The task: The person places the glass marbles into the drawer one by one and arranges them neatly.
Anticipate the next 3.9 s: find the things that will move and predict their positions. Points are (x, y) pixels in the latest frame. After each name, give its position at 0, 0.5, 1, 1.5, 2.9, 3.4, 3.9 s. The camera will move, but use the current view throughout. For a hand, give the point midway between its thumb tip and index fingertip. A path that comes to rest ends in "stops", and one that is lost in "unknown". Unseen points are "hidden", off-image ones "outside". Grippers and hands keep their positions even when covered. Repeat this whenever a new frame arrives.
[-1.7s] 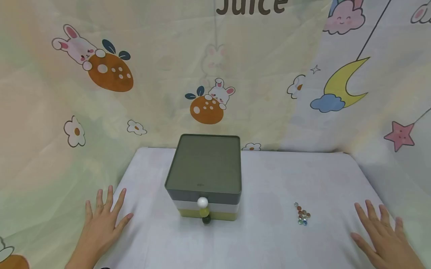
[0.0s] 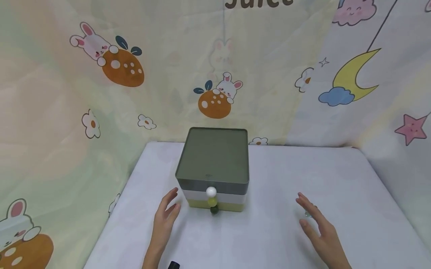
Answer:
small three-tier drawer cabinet with dark green top: (213, 165) (213, 165) (214, 165) (214, 163) (214, 157) stops
yellow-green drawer with dark knob: (215, 205) (215, 205) (216, 205) (215, 203) (214, 196) stops
left hand: (178, 197) (187, 194) (188, 191) (188, 188) (214, 200) (219, 199) (219, 203)
right hand: (302, 210) (268, 204) (245, 198) (242, 191) (241, 183) stops

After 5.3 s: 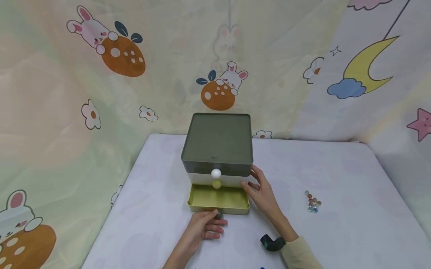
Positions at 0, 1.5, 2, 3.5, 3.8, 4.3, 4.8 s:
left hand: (221, 214) (220, 221) (221, 222) (186, 217) (181, 190) (189, 175) (192, 177)
right hand: (246, 173) (244, 171) (251, 176) (311, 192) (325, 192) (331, 196) (324, 199)

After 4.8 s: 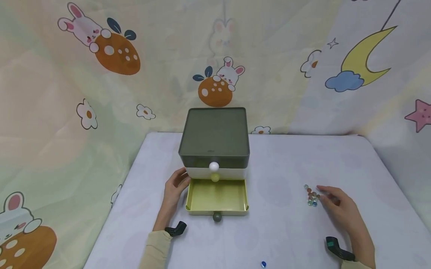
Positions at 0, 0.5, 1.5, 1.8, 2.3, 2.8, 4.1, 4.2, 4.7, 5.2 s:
amber glass marble: (319, 197) (317, 196) (318, 188) (300, 186) (265, 191) (239, 190) hidden hidden (217, 200) (217, 201)
right hand: (322, 193) (320, 197) (323, 188) (305, 187) (267, 192) (241, 193) (219, 201) (219, 201) (218, 201) (228, 202)

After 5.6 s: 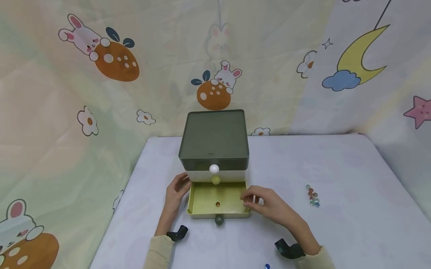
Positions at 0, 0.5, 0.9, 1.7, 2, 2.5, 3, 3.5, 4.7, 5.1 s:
right hand: (244, 205) (270, 194) (294, 188) (310, 193) (311, 192) (312, 193) (313, 192) (318, 193) (321, 197) (321, 196)

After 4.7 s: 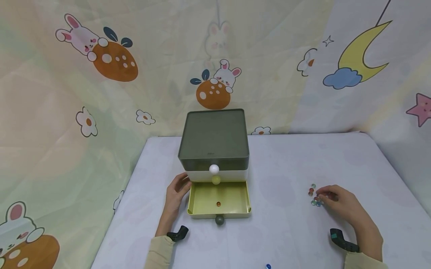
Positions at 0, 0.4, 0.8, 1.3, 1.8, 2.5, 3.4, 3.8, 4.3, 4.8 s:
amber glass marble: (319, 196) (319, 195) (321, 190) (316, 185) (312, 185) (303, 186) (264, 192) (235, 197) (225, 205) (225, 209)
right hand: (322, 197) (322, 196) (324, 191) (319, 186) (314, 185) (305, 186) (265, 194) (236, 202) (225, 209) (226, 214)

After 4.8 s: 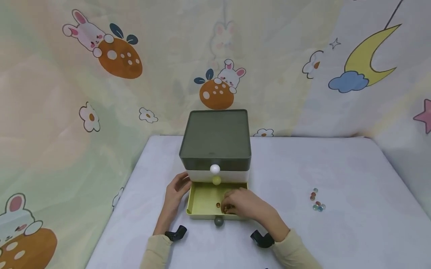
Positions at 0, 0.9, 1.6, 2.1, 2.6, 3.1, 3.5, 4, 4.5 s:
right hand: (226, 215) (225, 214) (232, 204) (265, 199) (300, 194) (315, 193) (320, 203) stops

